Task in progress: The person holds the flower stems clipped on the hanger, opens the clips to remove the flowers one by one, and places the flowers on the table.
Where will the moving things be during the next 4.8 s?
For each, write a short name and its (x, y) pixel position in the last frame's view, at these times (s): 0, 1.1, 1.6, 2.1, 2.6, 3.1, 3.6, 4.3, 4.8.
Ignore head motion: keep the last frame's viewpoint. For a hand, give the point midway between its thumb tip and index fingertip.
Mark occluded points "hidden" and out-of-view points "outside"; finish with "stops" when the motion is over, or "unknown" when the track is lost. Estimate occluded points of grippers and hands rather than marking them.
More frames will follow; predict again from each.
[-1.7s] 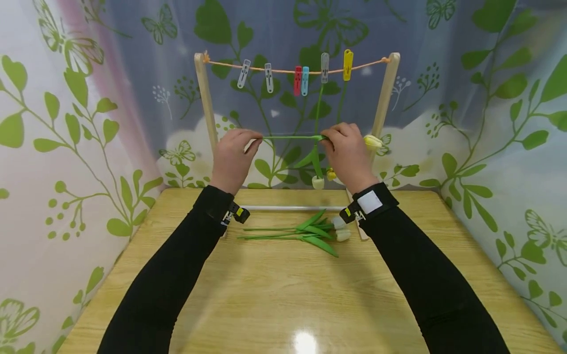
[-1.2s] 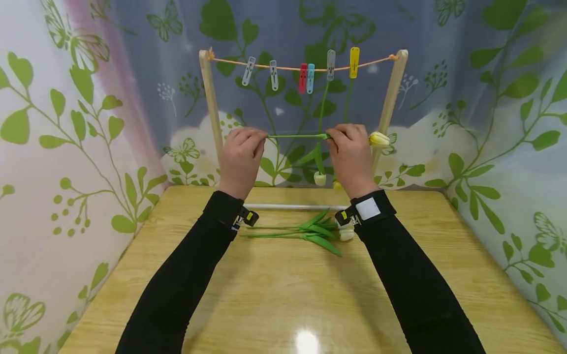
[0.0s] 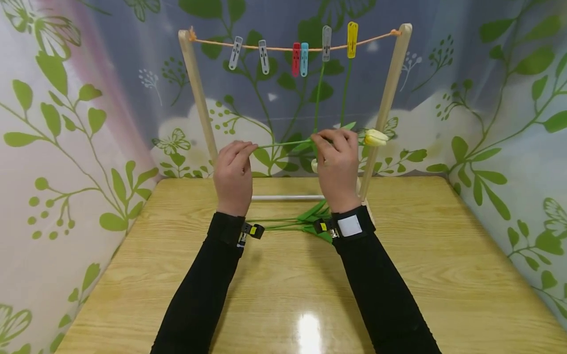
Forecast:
pale yellow tulip: (310, 141) (309, 152) (306, 157) (308, 162) (306, 169) (307, 172) (306, 177) (303, 182) (304, 185)
left hand: (255, 149) (255, 155) (254, 161) (256, 162) (254, 167) (258, 171) (258, 175) (258, 180) (260, 184)
right hand: (315, 140) (312, 150) (311, 154) (316, 159) (314, 166) (315, 170) (312, 174) (308, 179) (308, 180)

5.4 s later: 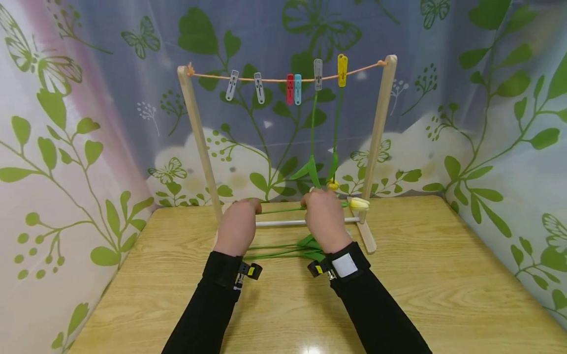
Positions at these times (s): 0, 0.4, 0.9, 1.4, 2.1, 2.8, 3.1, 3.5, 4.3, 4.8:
pale yellow tulip: (303, 209) (302, 211) (301, 213) (301, 216) (300, 218) (299, 222) (298, 225) (298, 227) (297, 233) (297, 237)
left hand: (260, 209) (260, 210) (259, 212) (260, 214) (259, 219) (258, 221) (259, 223) (259, 226) (260, 230) (259, 233)
right hand: (307, 203) (305, 205) (305, 207) (304, 208) (304, 214) (304, 218) (305, 220) (303, 221) stops

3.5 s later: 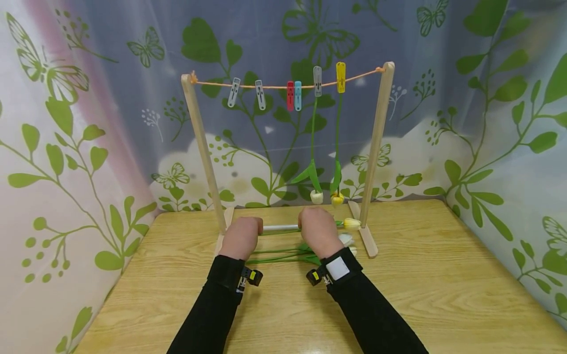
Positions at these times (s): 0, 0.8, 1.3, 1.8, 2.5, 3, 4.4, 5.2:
pale yellow tulip: (299, 231) (299, 237) (298, 241) (297, 243) stops
left hand: (261, 229) (261, 234) (260, 236) (261, 240) (261, 240) (262, 243) (269, 241) (287, 215)
right hand: (304, 225) (304, 228) (303, 229) (302, 231) (301, 234) (301, 235) (294, 236) (299, 239)

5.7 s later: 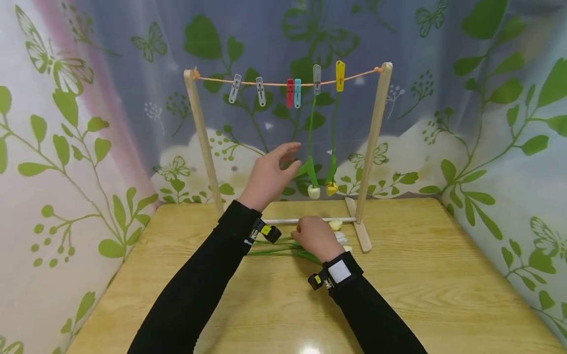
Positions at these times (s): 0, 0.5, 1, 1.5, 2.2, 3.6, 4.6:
pale yellow tulip: (291, 238) (286, 238) (283, 239) (279, 243) (283, 244) stops
white tulip: (310, 148) (310, 148) (310, 148) (310, 148) (305, 165) (295, 175) (298, 177)
gray clothespin: (316, 79) (316, 79) (316, 79) (316, 79) (316, 79) (316, 79) (313, 97)
left hand: (301, 156) (314, 119) (316, 110) (317, 108) (316, 114) (316, 123) (315, 125)
right hand: (297, 234) (294, 235) (292, 236) (289, 235) (287, 239) (331, 156) (308, 89)

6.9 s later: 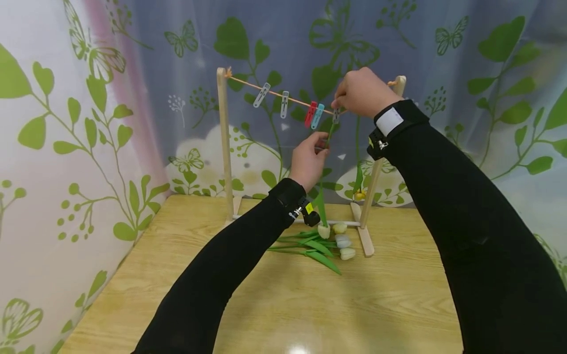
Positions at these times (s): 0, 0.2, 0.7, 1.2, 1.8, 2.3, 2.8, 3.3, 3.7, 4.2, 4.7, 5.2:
gray clothespin: (337, 113) (336, 112) (338, 107) (337, 102) (337, 95) stops
left hand: (328, 144) (328, 143) (328, 142) (324, 144) (316, 145) (315, 143) (315, 144) (310, 142) (311, 144) (304, 148) (292, 157) (285, 164)
right hand: (331, 109) (332, 108) (333, 109) (329, 98) (332, 126) (320, 150) (311, 174) (311, 189) (313, 191) (317, 188) (323, 185) (329, 182)

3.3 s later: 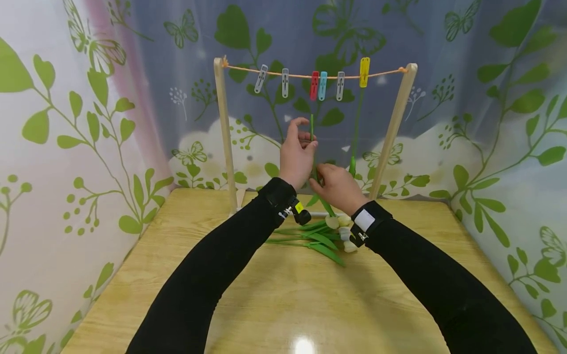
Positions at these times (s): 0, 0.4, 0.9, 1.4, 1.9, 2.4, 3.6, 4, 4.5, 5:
white tulip: (315, 170) (316, 171) (320, 175) (325, 174) (331, 173) (333, 171) (330, 173) (328, 174) stops
left hand: (312, 134) (313, 137) (306, 141) (294, 150) (287, 158) (284, 163) (282, 170) (280, 172) stops
right hand: (313, 182) (315, 185) (320, 182) (325, 179) (332, 175) (334, 174) (330, 173) (328, 175) (325, 174) (327, 170)

